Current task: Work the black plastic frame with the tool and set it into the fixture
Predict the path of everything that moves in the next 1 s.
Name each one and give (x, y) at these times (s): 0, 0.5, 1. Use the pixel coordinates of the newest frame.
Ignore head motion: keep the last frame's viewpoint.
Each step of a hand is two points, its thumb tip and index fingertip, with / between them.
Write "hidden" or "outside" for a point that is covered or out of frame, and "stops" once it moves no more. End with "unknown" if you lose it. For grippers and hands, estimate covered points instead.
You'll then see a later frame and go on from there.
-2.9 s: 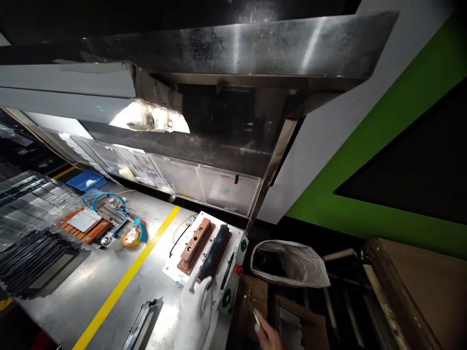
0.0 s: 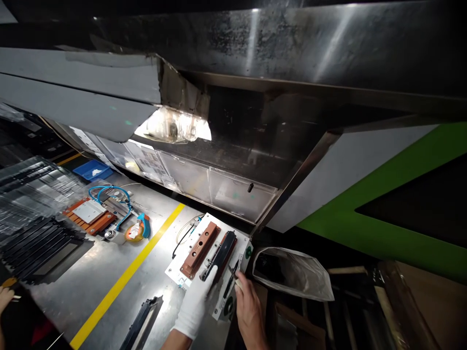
slim metal hand tool: (235, 277) (213, 344) (217, 342)
left hand: (212, 278)/(215, 262) (186, 330)/(193, 323) outside
right hand: (240, 290)/(237, 274) outside/(210, 335) outside

